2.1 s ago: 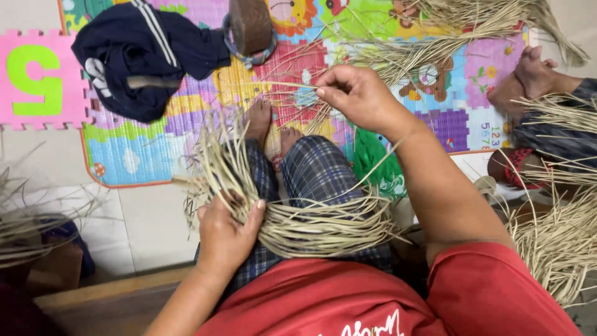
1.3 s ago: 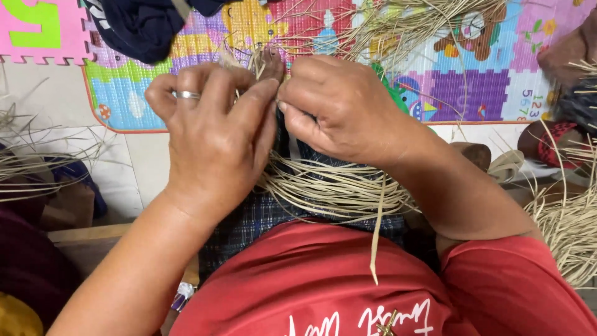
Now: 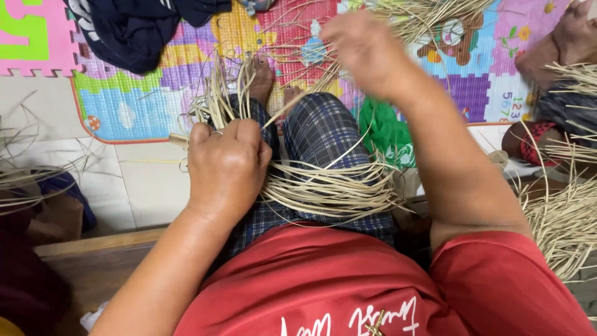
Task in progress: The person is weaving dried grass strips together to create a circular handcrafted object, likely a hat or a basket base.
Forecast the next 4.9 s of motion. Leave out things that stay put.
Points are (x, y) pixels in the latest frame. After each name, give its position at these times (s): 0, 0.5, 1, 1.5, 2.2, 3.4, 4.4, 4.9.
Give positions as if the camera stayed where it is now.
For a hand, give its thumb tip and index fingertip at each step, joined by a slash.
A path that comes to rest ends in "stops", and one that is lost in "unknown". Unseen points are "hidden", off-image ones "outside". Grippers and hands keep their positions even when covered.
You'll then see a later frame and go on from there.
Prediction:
single dried grass strip: (297, 98) (262, 128) (304, 75) (258, 88) (267, 93) (304, 61) (351, 54) (353, 82)
left hand: (254, 138)/(250, 143) (249, 124)/(246, 130) (193, 120)/(198, 123) (248, 117)/(246, 109) (260, 101)/(267, 95) (279, 82)/(281, 73) (312, 112)/(311, 117) (303, 148)/(301, 156)
right hand: (341, 54)/(326, 40) (263, 124)/(269, 122) (324, 71)/(324, 79) (284, 93)/(278, 91) (268, 102)/(265, 107) (308, 47)/(300, 44) outside (413, 3)/outside

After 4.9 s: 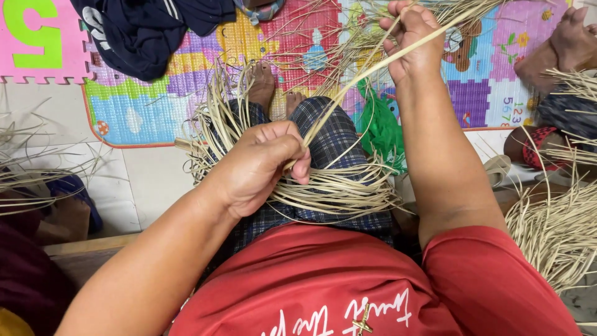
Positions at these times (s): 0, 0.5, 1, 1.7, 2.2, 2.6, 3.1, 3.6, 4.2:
single dried grass strip: (350, 86) (296, 73) (298, 71) (307, 70) (303, 71) (304, 65) (307, 62) (335, 63) (336, 74)
left hand: (301, 149)/(298, 156) (291, 112)/(291, 116) (296, 85)/(296, 93) (299, 93)/(300, 97) (292, 88)/(291, 92) (290, 85)/(291, 88) (290, 86)/(290, 90) (304, 106)/(306, 109) (271, 121)/(273, 124)
right hand: (407, 10)/(401, 4) (329, 46)/(308, 69) (299, 70)/(302, 76) (312, 63)/(315, 66) (304, 83)/(305, 80) (296, 88)/(295, 79) (312, 59)/(314, 56) (369, 9)/(372, 10) (412, 21)/(406, 18)

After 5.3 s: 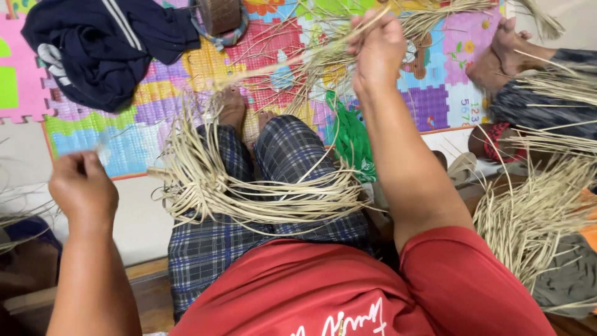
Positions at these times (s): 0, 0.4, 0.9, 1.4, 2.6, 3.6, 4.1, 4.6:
partly woven dried grass piece: (219, 189) (219, 189) (219, 189) (219, 189) (203, 186) (210, 190) (211, 186) (213, 186)
single dried grass strip: (298, 58) (227, 122) (212, 135) (219, 148) (223, 169) (227, 175) stops
left hand: (88, 159)/(90, 159) (174, 126)/(173, 106) (198, 141)/(198, 147) (202, 151)/(196, 149) (205, 175)/(213, 181) (216, 184)/(219, 185) (215, 184)/(222, 181) (219, 184)/(223, 181)
right hand: (371, 14)/(371, 14) (241, 101)/(235, 98) (221, 133)/(217, 129) (232, 151)/(232, 149) (238, 171)/(236, 168) stops

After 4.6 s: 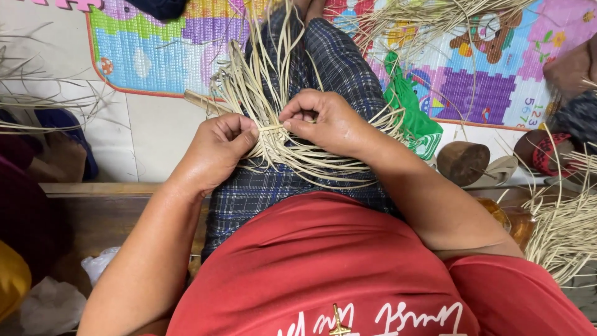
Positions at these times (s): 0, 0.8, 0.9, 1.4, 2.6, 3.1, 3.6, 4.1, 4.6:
single dried grass strip: (271, 127) (281, 121) (281, 120) (271, 125) (269, 124) (271, 122) (274, 118) (275, 127) (275, 130)
right hand: (288, 127)/(282, 123) (280, 153)/(281, 138) (282, 150)/(283, 139) (284, 143)/(276, 123) (286, 144)/(277, 122) (287, 137)/(280, 115) (294, 113)/(291, 110) (296, 128)/(297, 132) (289, 130)/(285, 130)

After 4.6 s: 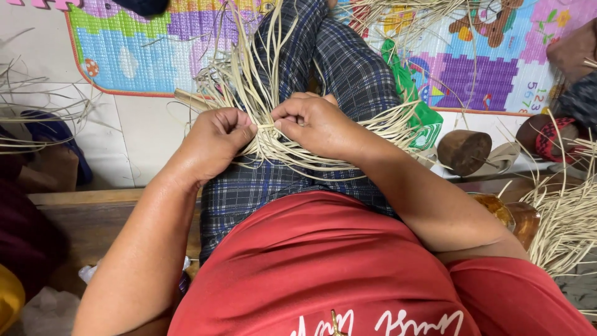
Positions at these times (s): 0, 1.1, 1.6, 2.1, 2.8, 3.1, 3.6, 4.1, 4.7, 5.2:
left hand: (255, 134)/(256, 134) (257, 139)/(256, 137) (255, 136)/(258, 139) (256, 135)/(258, 132) (259, 134)/(260, 132) (261, 129)/(260, 130) (260, 130)/(265, 135) (264, 130)/(267, 134) stops
right hand: (279, 124)/(276, 124) (274, 120)/(266, 121) (254, 124)/(256, 123) (272, 146)/(276, 146) (273, 154)/(275, 153) (271, 158)/(271, 158) (282, 145)/(281, 150) (279, 143)/(276, 143) (285, 138)/(278, 136) (283, 137)/(279, 143)

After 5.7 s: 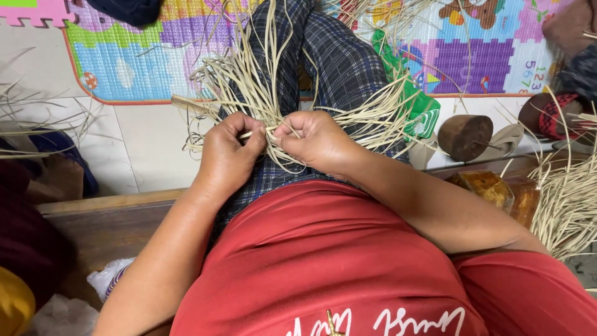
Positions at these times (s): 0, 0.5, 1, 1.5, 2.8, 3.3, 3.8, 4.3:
right hand: (281, 143)/(276, 140) (286, 141)/(276, 138) (283, 130)/(266, 125) (278, 122)/(276, 121) (264, 124)/(259, 124) (261, 124)/(260, 125) (262, 133)/(263, 126) (275, 151)/(275, 149)

